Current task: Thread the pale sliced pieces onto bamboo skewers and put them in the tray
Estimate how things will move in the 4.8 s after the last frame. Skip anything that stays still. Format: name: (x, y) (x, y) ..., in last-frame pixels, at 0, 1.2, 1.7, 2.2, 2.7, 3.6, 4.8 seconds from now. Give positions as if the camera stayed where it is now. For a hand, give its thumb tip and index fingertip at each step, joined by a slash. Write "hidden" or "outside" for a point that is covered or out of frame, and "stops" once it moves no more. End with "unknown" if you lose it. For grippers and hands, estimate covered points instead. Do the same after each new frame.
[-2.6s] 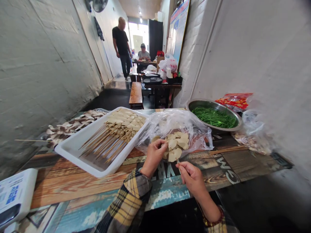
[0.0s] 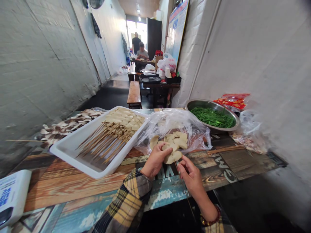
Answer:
bamboo skewer with pale slices: (177, 160) (176, 159) (176, 159) (177, 160) (177, 158) (178, 159) (203, 154)
pale oval slice: (170, 149) (170, 147) (171, 148) (173, 148) (175, 147) (179, 150) (203, 145)
left hand: (176, 149)/(172, 147) (170, 144)/(171, 144) (172, 146)/(172, 147) (175, 147)/(174, 150) (174, 146)/(173, 147) (179, 148)/(178, 150) (185, 147)/(186, 143)
right hand: (179, 165)/(177, 156) (179, 168)/(175, 170) (180, 168)/(175, 170) (180, 167)/(176, 170) (181, 166)/(176, 166) (181, 165)/(176, 166) (206, 161)/(199, 162)

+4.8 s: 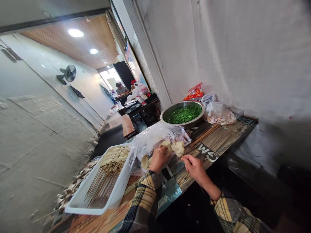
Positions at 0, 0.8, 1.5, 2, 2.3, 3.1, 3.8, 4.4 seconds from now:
bamboo skewer with pale slices: (180, 153) (180, 155) (179, 155) (179, 155) (180, 155) (166, 172) stops
pale oval slice: (177, 146) (176, 148) (176, 148) (176, 148) (177, 150) (161, 165) (161, 166) (160, 167)
pale oval slice: hidden hidden (163, 146) (164, 148) (156, 153) (151, 158) stops
left hand: (169, 154)/(170, 151) (170, 153)/(169, 152) (167, 151)/(167, 152) (159, 149)/(162, 149) (152, 154)/(152, 153) (150, 157)/(149, 157) stops
right hand: (183, 158)/(181, 161) (183, 160)/(180, 162) (182, 160)/(181, 164) (183, 160)/(181, 164) (183, 162)/(181, 163) (168, 177)/(168, 181) stops

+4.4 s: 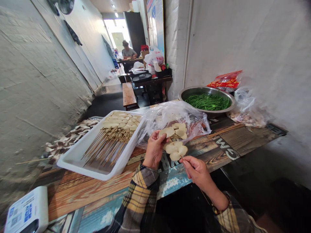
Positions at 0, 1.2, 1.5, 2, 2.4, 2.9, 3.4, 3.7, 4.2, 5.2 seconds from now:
pale oval slice: (167, 132) (167, 132) (170, 133) (169, 133) (169, 134) (169, 134) (169, 135) (170, 135) (171, 135) (174, 135)
left hand: (167, 135)/(163, 133) (169, 135)/(166, 135) (170, 136)/(166, 136) (169, 135)/(167, 133) (168, 135)/(165, 136) (168, 135)/(166, 135) (168, 135)/(166, 136) (169, 136)/(167, 137) (170, 136)/(168, 137) (169, 133)/(171, 133)

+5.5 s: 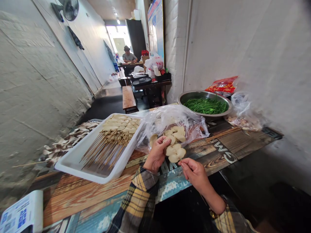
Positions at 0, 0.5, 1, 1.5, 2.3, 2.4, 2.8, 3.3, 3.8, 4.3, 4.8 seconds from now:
pale oval slice: (171, 141) (169, 142) (171, 143) (172, 143) (172, 142) (172, 141) (171, 139) (166, 139) stops
left hand: (171, 140)/(169, 141) (170, 139)/(166, 140) (173, 140)/(169, 141) (176, 145)/(170, 142) (172, 140)/(172, 139) (170, 138)/(172, 138) (169, 138)/(172, 139) (163, 136)/(169, 135) (163, 137)/(166, 138) stops
right hand: (181, 163)/(178, 167) (180, 164)/(177, 167) (179, 150)/(178, 147) (178, 151)/(177, 150) (188, 167)/(184, 162) (187, 169)/(182, 165) (185, 166)/(181, 166) (181, 165)/(177, 166) (179, 167)/(176, 166) (179, 166)/(176, 167) (180, 165)/(177, 166)

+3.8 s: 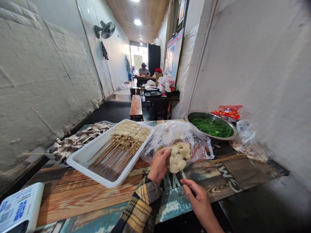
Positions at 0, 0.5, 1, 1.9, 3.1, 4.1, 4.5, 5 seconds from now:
bamboo skewer with pale slices: (179, 170) (180, 170) (181, 168) (178, 166) (181, 170) (187, 164) stops
pale oval slice: (176, 161) (177, 160) (178, 160) (176, 157) (179, 161) (186, 157) stops
pale oval slice: (173, 151) (174, 152) (175, 152) (176, 148) (177, 154) (182, 155) stops
left hand: (173, 149)/(175, 150) (175, 150)/(175, 151) (175, 150)/(176, 150) (174, 148)/(176, 147) (180, 152)/(180, 151) (189, 160)/(187, 153) stops
right hand: (184, 184)/(180, 182) (185, 182)/(180, 184) (186, 182)/(181, 183) (183, 179)/(176, 183) (183, 179)/(179, 184) (190, 173)/(184, 175) stops

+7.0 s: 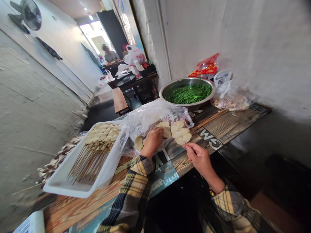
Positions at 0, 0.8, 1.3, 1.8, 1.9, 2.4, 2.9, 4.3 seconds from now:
bamboo skewer with pale slices: (183, 139) (183, 139) (166, 153) (165, 156) stops
pale oval slice: (180, 133) (180, 133) (161, 147) (161, 151) stops
pale oval slice: (178, 126) (177, 126) (157, 141) (156, 145) stops
pale oval slice: (162, 129) (160, 128) (149, 135) (148, 137) (147, 137) (146, 137) (150, 134) (147, 140)
left hand: (162, 132)/(166, 131) (160, 131)/(156, 129) (149, 138)/(149, 135) (146, 139)/(147, 136) (145, 139)/(146, 136) (144, 139)/(145, 136) (146, 139)/(147, 137) (144, 141)/(146, 141)
right hand: (187, 147)/(183, 148) (186, 145)/(182, 148) (171, 159)/(169, 163) (170, 163)/(169, 166) (170, 164)/(169, 167) (169, 164)/(169, 167) (168, 163)/(168, 167) (169, 165)/(168, 165)

